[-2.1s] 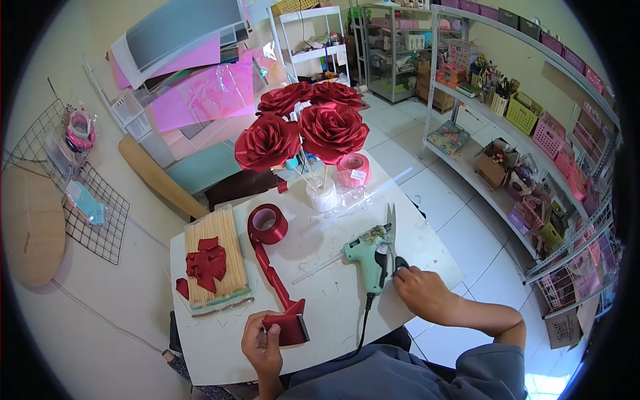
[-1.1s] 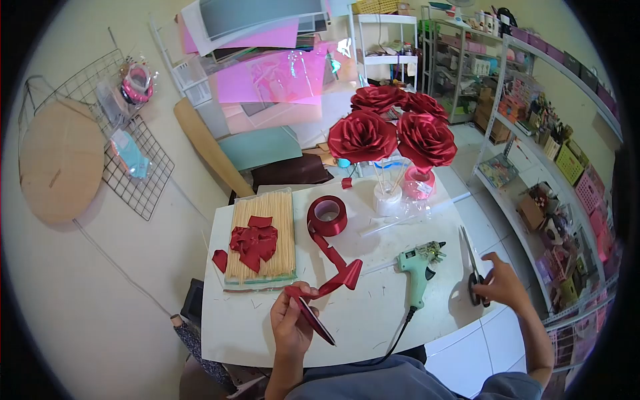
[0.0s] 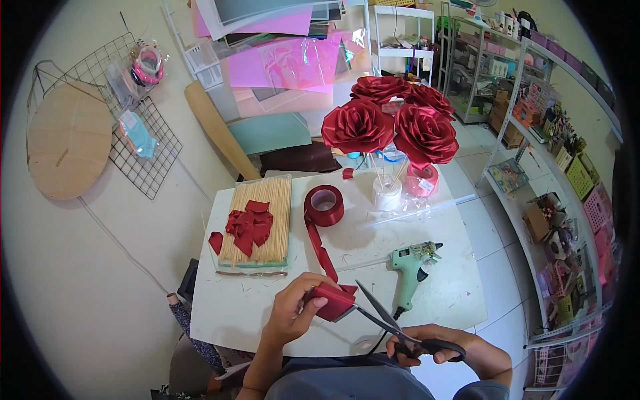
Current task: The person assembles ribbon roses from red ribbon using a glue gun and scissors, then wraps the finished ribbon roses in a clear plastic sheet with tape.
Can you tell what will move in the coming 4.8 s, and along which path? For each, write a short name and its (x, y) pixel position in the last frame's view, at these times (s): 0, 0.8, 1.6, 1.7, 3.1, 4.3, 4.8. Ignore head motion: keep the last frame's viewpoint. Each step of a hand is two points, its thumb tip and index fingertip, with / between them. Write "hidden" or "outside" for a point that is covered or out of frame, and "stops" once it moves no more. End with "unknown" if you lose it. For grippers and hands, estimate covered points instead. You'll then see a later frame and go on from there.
black-handled scissors: (395, 330) (374, 324) (374, 324) (372, 324) (368, 336) (368, 337) (362, 330)
card wrapped in red ribbon: (333, 302) (330, 306) (329, 304) (328, 304) (325, 319) (341, 333) (336, 331)
left hand: (325, 297)/(326, 284) (329, 301)/(315, 274) (330, 296)/(327, 282) (330, 296)/(326, 282) (321, 311)/(311, 300) (338, 324)/(332, 313) (339, 326)/(334, 315)
right hand: (440, 361)/(390, 354) (404, 366)/(367, 344) (396, 372)/(367, 343) (391, 371)/(366, 343) (412, 372)/(365, 363) (404, 371)/(359, 362) (403, 360)/(361, 359)

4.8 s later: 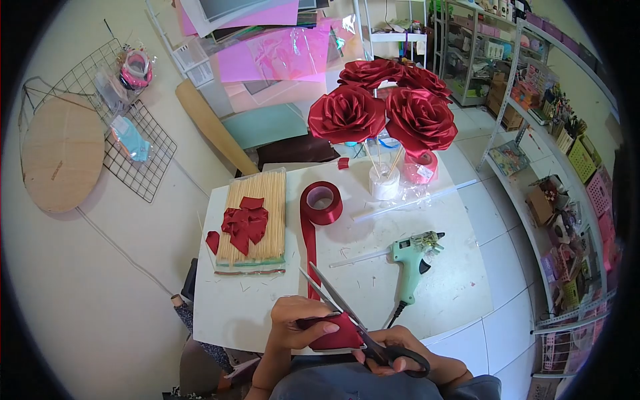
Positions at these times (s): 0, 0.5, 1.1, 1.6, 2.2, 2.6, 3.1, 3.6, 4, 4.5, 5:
black-handled scissors: (360, 331) (369, 326) (333, 301) (387, 289) (411, 287) (457, 284) (470, 286) (466, 288) (458, 287) stops
card wrapped in red ribbon: (334, 332) (332, 327) (257, 291) (314, 304) (336, 309) (381, 293) (388, 299) (386, 302) (379, 302) (375, 308) (377, 309)
roll of red satin ribbon: (321, 202) (321, 202) (321, 202) (321, 202) (321, 202) (321, 203) (324, 216) (320, 203) (320, 202) (316, 202) (320, 208)
left hand: (337, 326)/(331, 315) (334, 317)/(331, 307) (244, 278)/(243, 275) (307, 299)/(304, 293) (333, 310)/(324, 295) (246, 122)/(256, 134) (334, 142)/(340, 145) (295, 128)/(300, 131) (278, 128)/(281, 123) (316, 236)/(307, 208) (333, 190)/(344, 183)
right hand: (403, 364)/(361, 360) (416, 360)/(363, 350) (335, 331)/(353, 304) (328, 309)/(356, 281) (354, 305)/(384, 279) (406, 292)/(440, 268) (410, 298)/(445, 275) (410, 300)/(444, 276) (401, 300)/(435, 276) (396, 306)/(433, 280) (400, 306)/(434, 281)

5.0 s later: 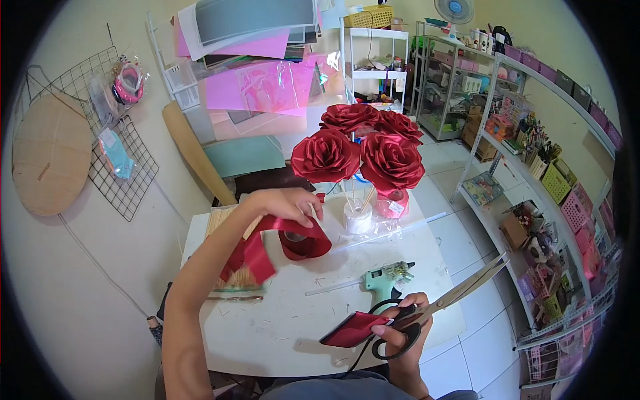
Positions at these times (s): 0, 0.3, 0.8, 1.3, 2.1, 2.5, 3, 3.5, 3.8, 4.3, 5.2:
black-handled scissors: (428, 309) (430, 309) (432, 308) (428, 311) (331, 326) (322, 339) (290, 354) (293, 352) (289, 351) (281, 355) (280, 359)
card wrapped in red ribbon: (352, 330) (355, 329) (357, 330) (350, 332) (290, 354) (234, 294) (225, 286) (220, 294) (233, 286) (217, 291) (215, 295)
roll of red satin ribbon: (298, 239) (298, 233) (297, 235) (308, 226) (300, 224) stops
left hand: (311, 223)/(320, 217) (301, 208)/(306, 209) (301, 211)/(289, 210) (317, 235)/(292, 204) (299, 357)/(291, 347) (215, 299)/(216, 281) (207, 296)/(211, 280) (202, 307)/(195, 288) (216, 298)/(221, 284) (202, 305)/(203, 289) (201, 308)/(202, 290)
right hand: (373, 326)/(405, 303) (375, 327)/(406, 303) (378, 326)/(408, 303) (371, 328)/(404, 304) (303, 356)/(314, 329) (317, 382)/(304, 351) (299, 387)/(285, 371) (301, 379)/(287, 371) (303, 377)/(286, 375) (282, 384)/(281, 372) (281, 388)/(280, 374)

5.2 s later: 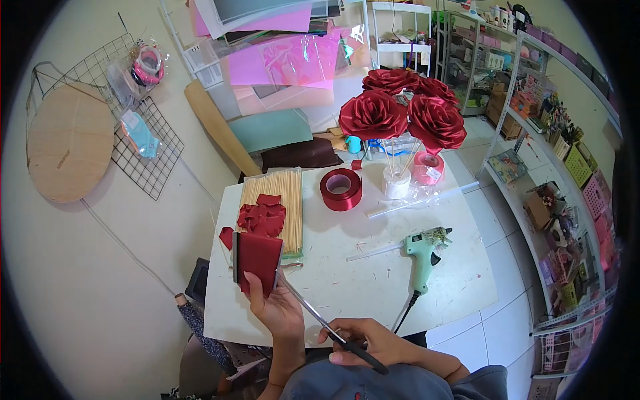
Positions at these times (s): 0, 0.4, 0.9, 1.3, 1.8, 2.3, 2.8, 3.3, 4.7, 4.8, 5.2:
black-handled scissors: (327, 326) (335, 323) (332, 317) (353, 314) (355, 311) (360, 317) (367, 318) (366, 322) (377, 325) stops
card wrapped in red ribbon: (258, 261) (255, 262) (275, 257) (298, 270) (304, 277) (307, 278) (314, 282) (314, 285) (331, 298) stops
left hand: (243, 276)/(244, 257) (240, 276)/(244, 259) (263, 269)/(272, 254) (280, 274)/(271, 261) (287, 278)/(275, 274) (290, 281)/(278, 263) (295, 279)/(278, 279) (299, 281)/(276, 282) (315, 294)/(284, 295) (319, 295)/(285, 297) (317, 286)/(286, 287)
right hand: (329, 357)/(325, 342) (360, 342)/(330, 351) (340, 351)/(318, 335) (391, 336)/(334, 331) (395, 330)/(340, 335) (380, 345)/(348, 342) (381, 352)/(351, 343) (370, 361)/(352, 349) (392, 359)/(352, 344) (402, 358)/(353, 344) (376, 362)/(356, 347)

